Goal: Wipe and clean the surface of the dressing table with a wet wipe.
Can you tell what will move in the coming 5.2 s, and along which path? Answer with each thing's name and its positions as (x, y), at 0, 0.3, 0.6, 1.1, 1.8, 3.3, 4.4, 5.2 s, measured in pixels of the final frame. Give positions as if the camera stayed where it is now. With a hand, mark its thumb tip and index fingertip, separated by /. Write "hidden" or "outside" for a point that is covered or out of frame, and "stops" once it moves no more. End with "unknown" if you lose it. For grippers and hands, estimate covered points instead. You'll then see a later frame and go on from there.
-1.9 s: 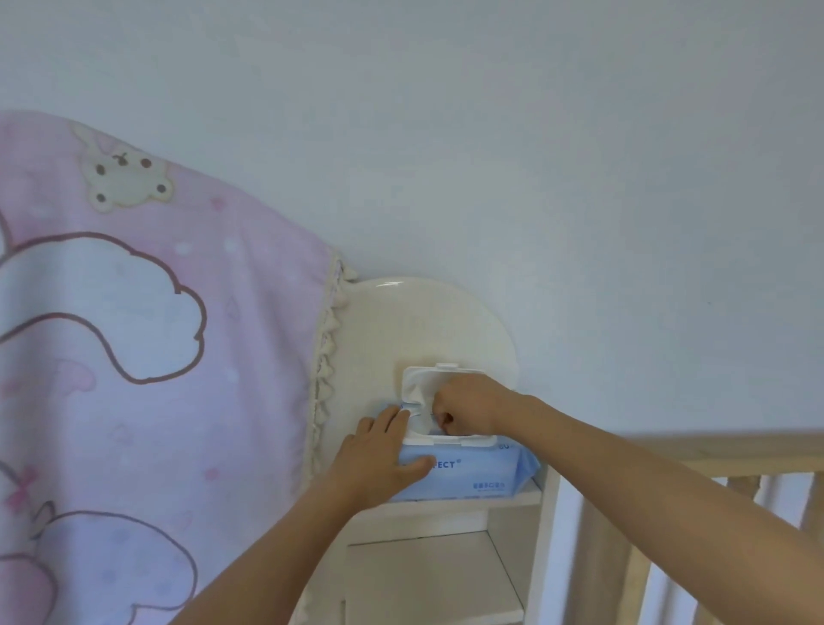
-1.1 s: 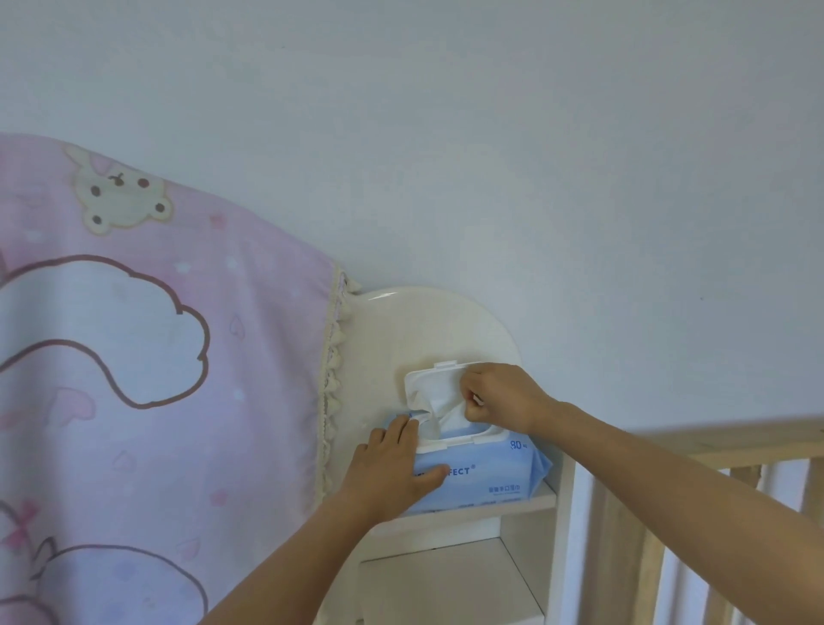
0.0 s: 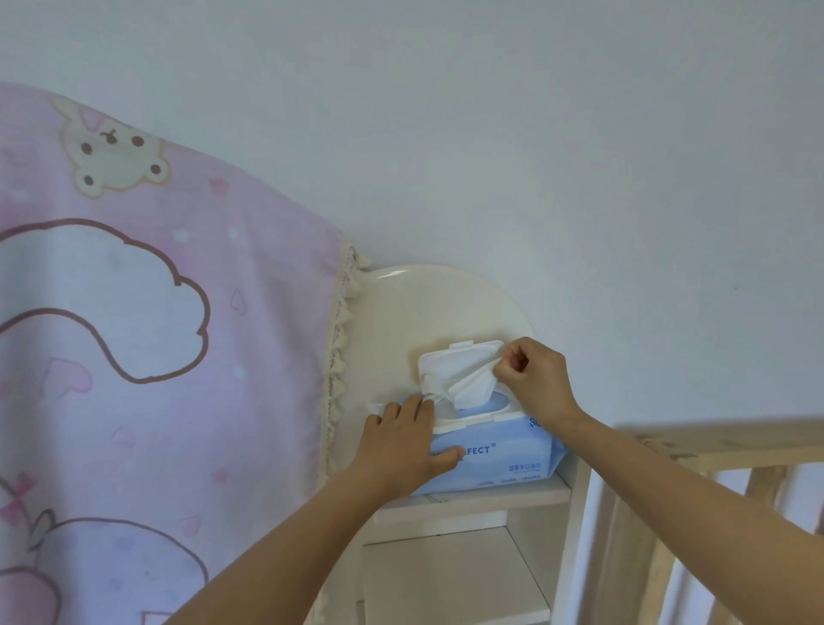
white wet wipe: (472, 384) (472, 380) (525, 324) (567, 372) outside outside outside outside
left hand: (461, 444)/(433, 390) (460, 443)/(434, 392) (463, 446)/(435, 401) (502, 432)/(489, 381) outside outside outside outside
right hand: (503, 365)/(506, 369) (503, 360)/(508, 365) (546, 298)/(548, 307) (577, 336)/(587, 345) outside outside outside outside

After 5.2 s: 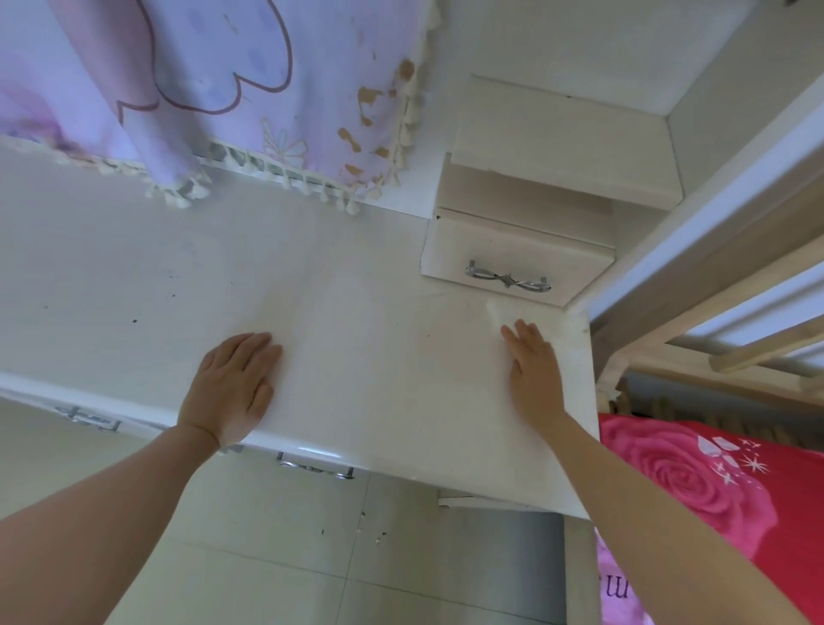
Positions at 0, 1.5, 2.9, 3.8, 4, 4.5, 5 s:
white wet wipe: (503, 318) (332, 285) (26, 344) outside outside (37, 210) outside
left hand: (261, 377)/(270, 350) outside outside outside outside outside outside
right hand: (526, 359)/(508, 323) (351, 322)/(339, 296) (77, 402)/(23, 361) outside outside (16, 248)/(61, 213) outside

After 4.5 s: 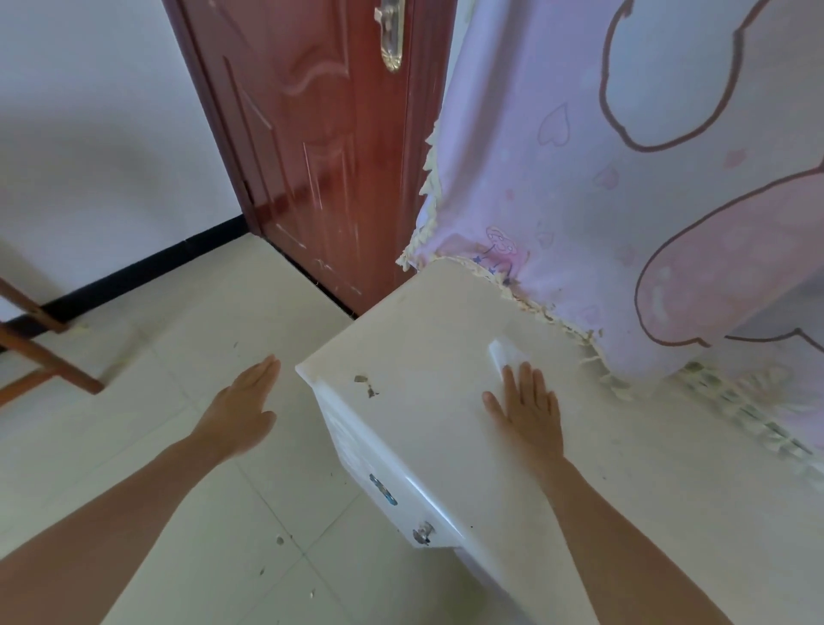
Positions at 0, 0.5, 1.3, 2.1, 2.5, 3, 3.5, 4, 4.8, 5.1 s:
white wet wipe: (505, 356) (340, 379) (351, 338) (731, 509) (630, 548) outside outside outside (472, 271) (413, 268)
left hand: (265, 406)/(274, 351) (257, 387)/(248, 330) (290, 376)/(276, 326) (496, 434)/(488, 388) (515, 468)/(501, 429) (651, 544)/(603, 487) outside/(765, 538) (563, 452)/(553, 415) (386, 313)/(374, 295) (353, 302)/(357, 284)
right hand: (484, 388)/(510, 358) (354, 409)/(366, 395) (344, 386)/(354, 344) (684, 534)/(726, 522) (613, 605)/(620, 602) outside outside (768, 537)/(801, 513) (445, 297)/(469, 280) (388, 300)/(412, 276)

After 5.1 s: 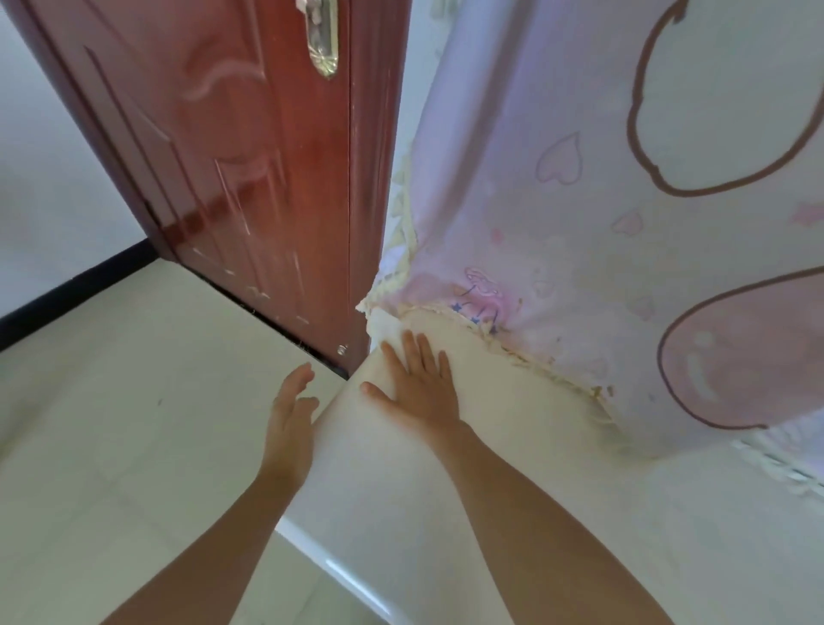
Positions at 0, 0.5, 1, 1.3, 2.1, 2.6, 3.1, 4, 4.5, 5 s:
white wet wipe: (385, 330) (370, 510) outside outside outside hidden hidden hidden hidden hidden
left hand: (314, 395)/(316, 363) (321, 434)/(318, 402) outside outside outside unknown
right hand: (360, 381)/(383, 337) (367, 608)/(377, 547) outside outside outside unknown

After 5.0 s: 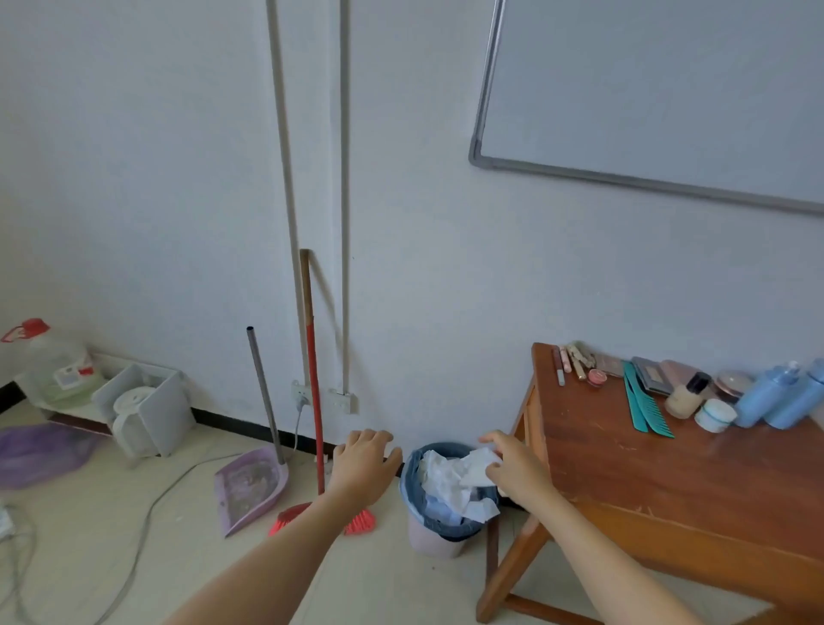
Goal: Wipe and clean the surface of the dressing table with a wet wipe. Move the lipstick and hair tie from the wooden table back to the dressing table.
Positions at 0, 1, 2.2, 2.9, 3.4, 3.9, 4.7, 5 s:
white wet wipe: (478, 468) (445, 404) hidden hidden hidden hidden hidden hidden
gold lipstick tube: (575, 365) (575, 365) (575, 365) (575, 365) (574, 359) (572, 352) (598, 359) (598, 358)
pale green hair tie: (585, 354) (585, 354) (585, 354) (585, 354) (579, 347) (578, 353) (600, 366) (603, 364)
left hand: (397, 443)/(391, 430) (386, 385)/(385, 383) (573, 301)/(579, 293) (552, 369)/(546, 368) (552, 385)/(541, 370) (559, 359)/(546, 359) (565, 353)/(559, 333) (570, 347)/(559, 338)
right hand: (492, 461)/(478, 435) (450, 393)/(460, 386) (644, 333)/(648, 331) (599, 364)/(595, 355) (573, 349)/(573, 341) (579, 354)/(578, 341) (601, 366)/(599, 349) (602, 367)/(600, 349)

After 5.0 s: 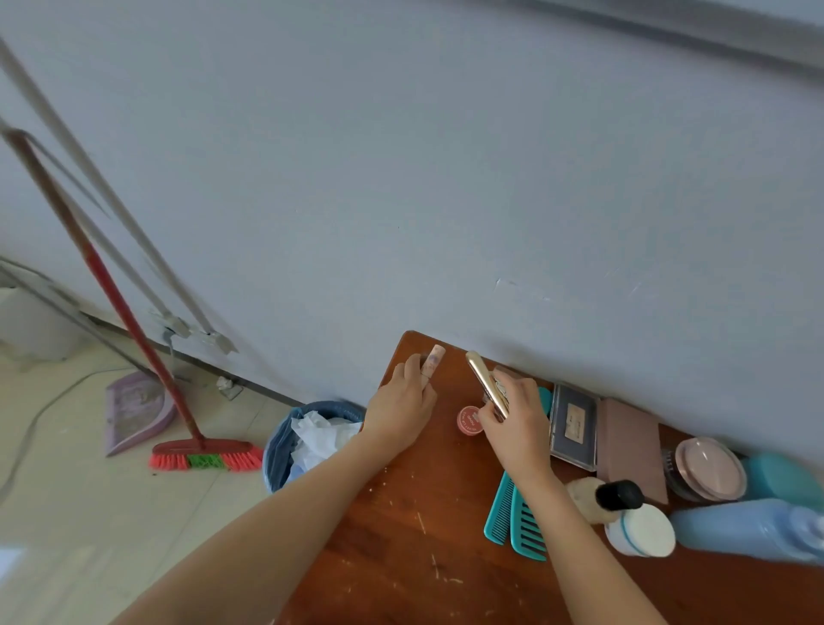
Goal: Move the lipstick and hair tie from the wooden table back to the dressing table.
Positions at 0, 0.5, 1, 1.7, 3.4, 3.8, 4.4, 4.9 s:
gold lipstick tube: (488, 384) (550, 474) outside hidden hidden hidden hidden hidden
pink and brown lipstick tubes: (430, 365) (482, 397) outside hidden hidden hidden hidden hidden
left hand: (427, 371)/(426, 344) (473, 411)/(482, 382) outside unknown
right hand: (479, 408)/(488, 375) (533, 495)/(555, 465) outside unknown

